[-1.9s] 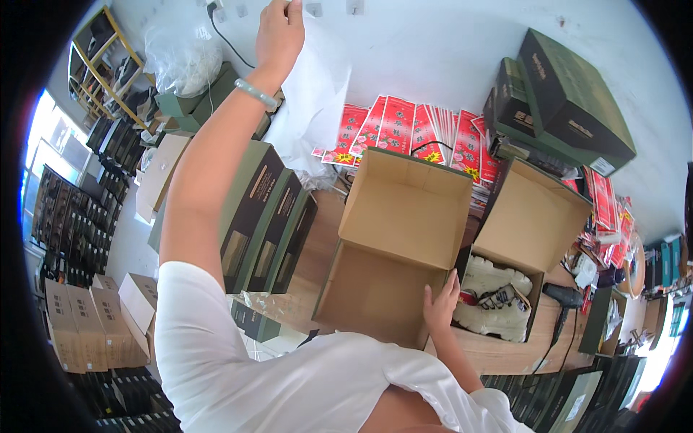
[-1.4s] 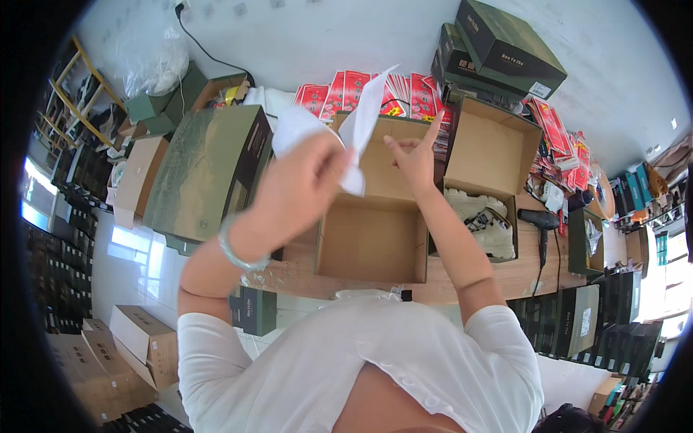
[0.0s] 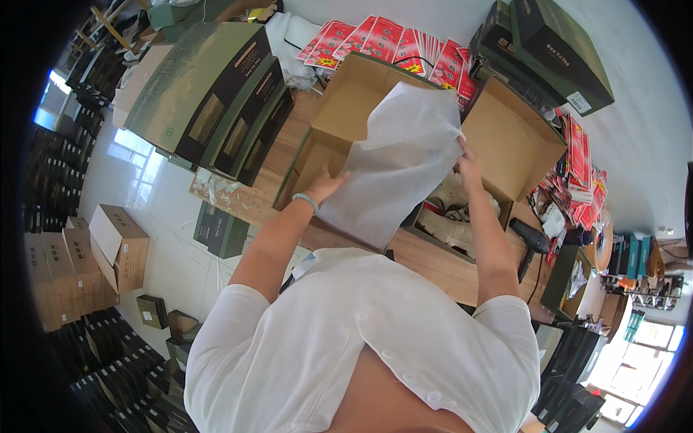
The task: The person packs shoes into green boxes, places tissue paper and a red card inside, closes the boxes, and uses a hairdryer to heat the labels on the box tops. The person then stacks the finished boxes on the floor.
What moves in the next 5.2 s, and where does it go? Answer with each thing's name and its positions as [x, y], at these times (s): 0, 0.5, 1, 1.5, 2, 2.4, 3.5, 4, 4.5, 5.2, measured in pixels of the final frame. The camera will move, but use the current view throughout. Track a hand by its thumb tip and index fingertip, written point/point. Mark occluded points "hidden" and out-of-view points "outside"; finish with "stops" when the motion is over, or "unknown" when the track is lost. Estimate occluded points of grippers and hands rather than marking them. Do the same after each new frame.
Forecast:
white tissue paper sheet: [395, 162] [385, 167] [373, 135] [370, 144] [369, 151] [365, 153] [359, 164] stops
left hand: [352, 174]/[330, 164] [352, 111]/[348, 114] [357, 81]/[349, 71] [328, 168]/[308, 147] [336, 163]/[325, 154] [314, 172]/[316, 172] [308, 224]/[329, 190] [313, 224]/[326, 189] [324, 206]/[335, 182] [331, 187]/[334, 164]
right hand: [459, 160]/[460, 138] [441, 149]/[448, 131] [440, 125]/[445, 98] [374, 198]/[395, 195] [388, 201]/[382, 200] [390, 205]/[404, 196] [356, 242]/[360, 201] [355, 237]/[361, 204] [353, 235]/[359, 202] [366, 203]/[379, 183]

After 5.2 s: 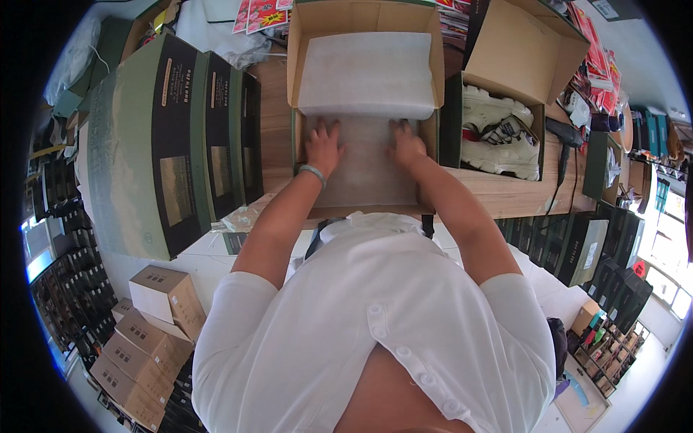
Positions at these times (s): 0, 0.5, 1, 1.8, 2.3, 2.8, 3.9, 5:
beige shoe: [500, 157] [500, 157] [486, 150] [434, 196] [361, 188] [366, 182] [361, 192] [375, 189]
beige shoe: [495, 109] [495, 109] [495, 109] [495, 109] [495, 109] [495, 109] [495, 109] [475, 106]
left hand: [345, 150]/[336, 124] [339, 154]/[331, 133] [357, 196]/[355, 187] [359, 182]/[344, 160] [346, 166]/[344, 148] [329, 165]/[338, 163] [363, 165]/[351, 168] [355, 191]/[355, 178]
right hand: [388, 150]/[393, 123] [424, 144]/[432, 119] [503, 134]/[517, 130] [495, 166]/[510, 167] [399, 149]/[410, 164] [396, 152]/[412, 162] [378, 164]/[395, 169] [502, 122]/[507, 101]

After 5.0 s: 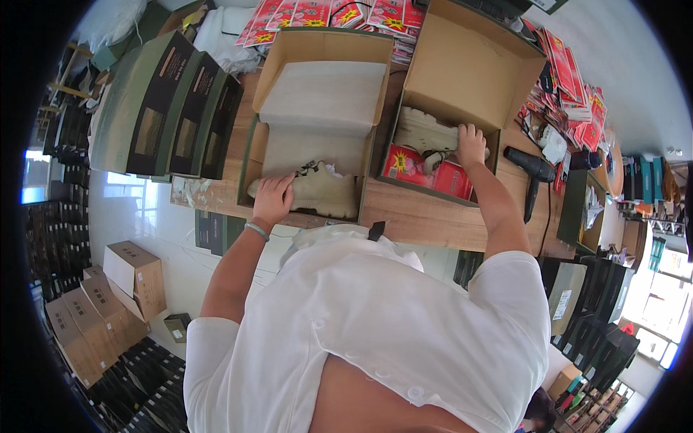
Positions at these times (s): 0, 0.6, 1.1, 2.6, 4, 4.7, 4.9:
white tissue paper sheet: [322, 117] [322, 117] [322, 117] [322, 117] [327, 104] [315, 103] [315, 103]
beige shoe: [433, 133] [307, 128] [301, 140] [302, 154] [303, 164] [315, 155] [315, 155]
left hand: [291, 187]/[293, 175] [299, 186]/[297, 183] [307, 193]/[296, 188] [297, 180]/[293, 179] [307, 97]/[303, 95] [310, 185]/[308, 162] [315, 193]/[312, 170]
right hand: [460, 150]/[464, 127] [360, 150]/[363, 118] [338, 147]/[334, 127] [335, 163]/[329, 137] [335, 177]/[327, 152] [368, 160]/[369, 137] [428, 174]/[437, 149]

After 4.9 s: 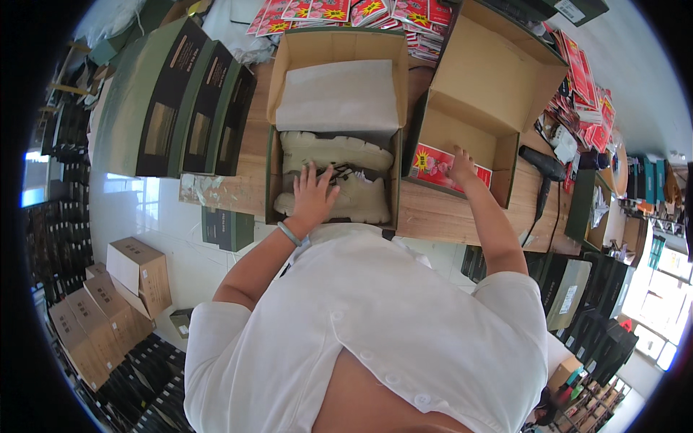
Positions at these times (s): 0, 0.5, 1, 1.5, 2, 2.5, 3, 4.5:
white tissue paper sheet: [337, 99] [337, 99] [337, 99] [339, 101] [331, 92] [315, 164] [330, 175] [337, 165]
red printed card: [450, 170] [472, 133] [335, 174] [337, 175] [340, 173] [341, 156] stops
left hand: [336, 190]/[333, 167] [335, 196]/[333, 177] [280, 204]/[271, 201] [314, 204]/[314, 186] [322, 203]/[325, 191] [256, 171]/[278, 169] [279, 171]/[274, 178] [299, 213]/[298, 200]
right hand: [445, 170]/[454, 146] [478, 138]/[482, 132] [332, 168]/[322, 144] [359, 82]/[361, 60] [348, 57]/[349, 47] [343, 207]/[345, 183] [377, 133]/[383, 123] [334, 225]/[341, 212]

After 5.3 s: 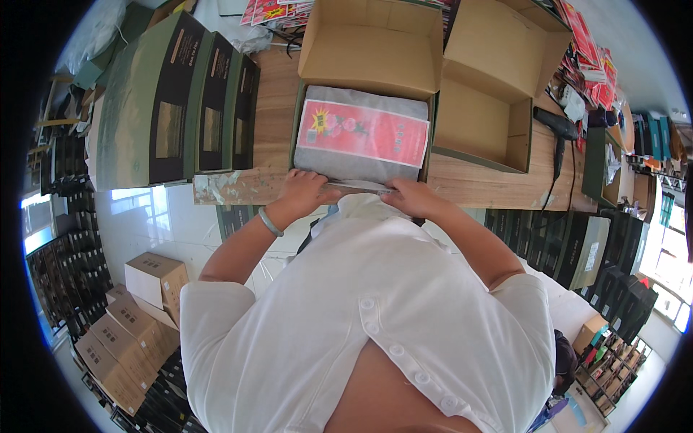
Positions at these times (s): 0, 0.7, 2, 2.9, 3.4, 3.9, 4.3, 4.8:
green shoe box: [366, 95] [365, 95] [359, 113] [355, 113] [298, 88] [248, 101] stops
green shoe box with white labels: [494, 81] [494, 81] [494, 81] [494, 81] [494, 81] [494, 81] [486, 75] [476, 114]
left hand: [336, 193]/[324, 183] [329, 187]/[321, 183] [261, 161]/[274, 158] [298, 142]/[294, 144] [267, 168]/[281, 164] [296, 169]/[304, 162] [394, 166]/[387, 155] [408, 152]/[393, 137]
right hand: [382, 197]/[390, 190] [396, 202]/[414, 192] [453, 94]/[449, 84] [415, 135]/[426, 138] [292, 175]/[287, 123] [323, 102]/[336, 80] [534, 73]/[546, 78] [535, 118]/[535, 108]

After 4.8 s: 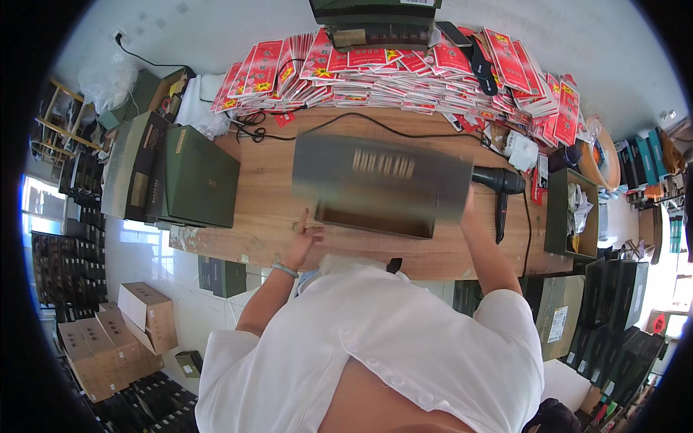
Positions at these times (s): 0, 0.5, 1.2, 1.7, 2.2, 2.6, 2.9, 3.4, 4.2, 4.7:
green shoe box with white labels: [381, 184] [380, 188] [312, 155] [335, 163] [350, 174] [358, 187] stops
black hairdryer: [499, 182] [499, 182] [499, 182] [493, 179] [486, 178] [501, 171] [483, 186] [474, 185] [483, 208] [484, 200]
left hand: [310, 226]/[305, 212] [327, 208]/[323, 199] [299, 167]/[281, 131] [314, 215]/[304, 158] [334, 231]/[330, 177] [345, 242]/[343, 191] [351, 245]/[340, 191] [360, 246]/[334, 191] [338, 223]/[316, 186] [335, 217]/[312, 182]
right hand: [456, 176]/[459, 166] [431, 221]/[434, 222] [444, 218]/[453, 211] [492, 217]/[509, 214] [481, 202]/[483, 204] [504, 215]/[498, 219] [493, 241]/[496, 223] [480, 244]/[493, 219] [484, 260]/[500, 236] [483, 255]/[499, 228]

